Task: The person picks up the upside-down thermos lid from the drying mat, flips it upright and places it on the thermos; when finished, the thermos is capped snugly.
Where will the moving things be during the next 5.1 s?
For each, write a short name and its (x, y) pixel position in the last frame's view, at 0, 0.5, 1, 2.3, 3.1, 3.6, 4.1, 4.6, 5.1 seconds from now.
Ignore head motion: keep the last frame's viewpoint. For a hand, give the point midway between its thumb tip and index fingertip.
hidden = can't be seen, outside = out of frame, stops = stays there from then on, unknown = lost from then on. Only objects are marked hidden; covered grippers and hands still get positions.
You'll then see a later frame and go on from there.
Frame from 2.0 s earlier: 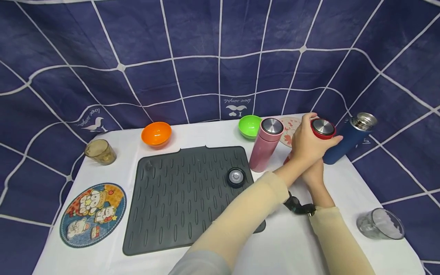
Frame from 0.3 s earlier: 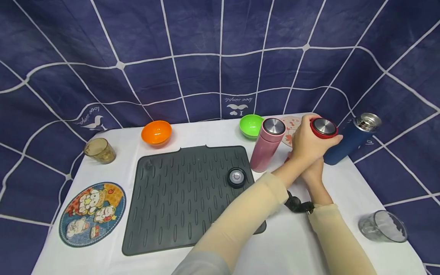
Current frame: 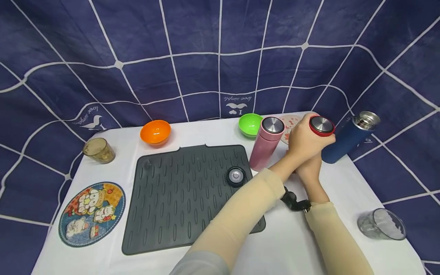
left hand: (329, 125) (333, 130) (330, 128) (331, 131) (329, 129) (326, 127) (311, 169) (237, 171) (232, 178)
right hand: (301, 146) (299, 147) (301, 148) (294, 150) (294, 150) (296, 151) (324, 152) (350, 148) (342, 141)

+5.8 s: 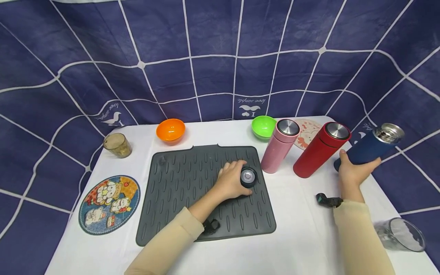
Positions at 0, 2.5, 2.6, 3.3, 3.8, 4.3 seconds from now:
dark blue thermos lid: (247, 177) (399, 137) (401, 136) (401, 129) (398, 130) (396, 131)
left hand: (247, 178) (397, 139) (397, 137) (407, 127) (408, 128) (404, 127)
right hand: (363, 151) (351, 155) (351, 155) (356, 152) stops

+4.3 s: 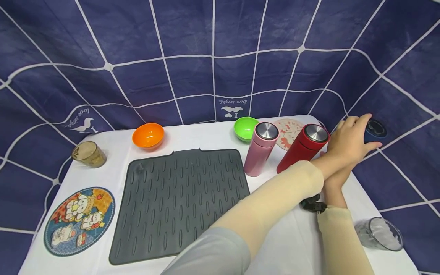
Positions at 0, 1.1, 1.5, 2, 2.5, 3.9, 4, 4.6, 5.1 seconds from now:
left hand: (382, 127) (369, 129) (367, 129) (366, 129) (366, 128) (364, 130) (362, 129) stops

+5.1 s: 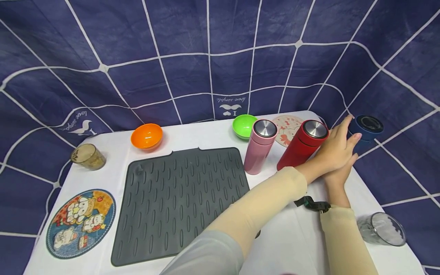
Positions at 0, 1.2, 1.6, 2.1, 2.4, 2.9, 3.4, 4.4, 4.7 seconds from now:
left hand: (359, 124) (364, 125) (364, 126) (367, 125) (370, 127) (369, 126) (371, 127) (370, 128) (376, 126)
right hand: (345, 148) (340, 148) (340, 149) (338, 150) (335, 147) (336, 149) (337, 149) (336, 147) (331, 149)

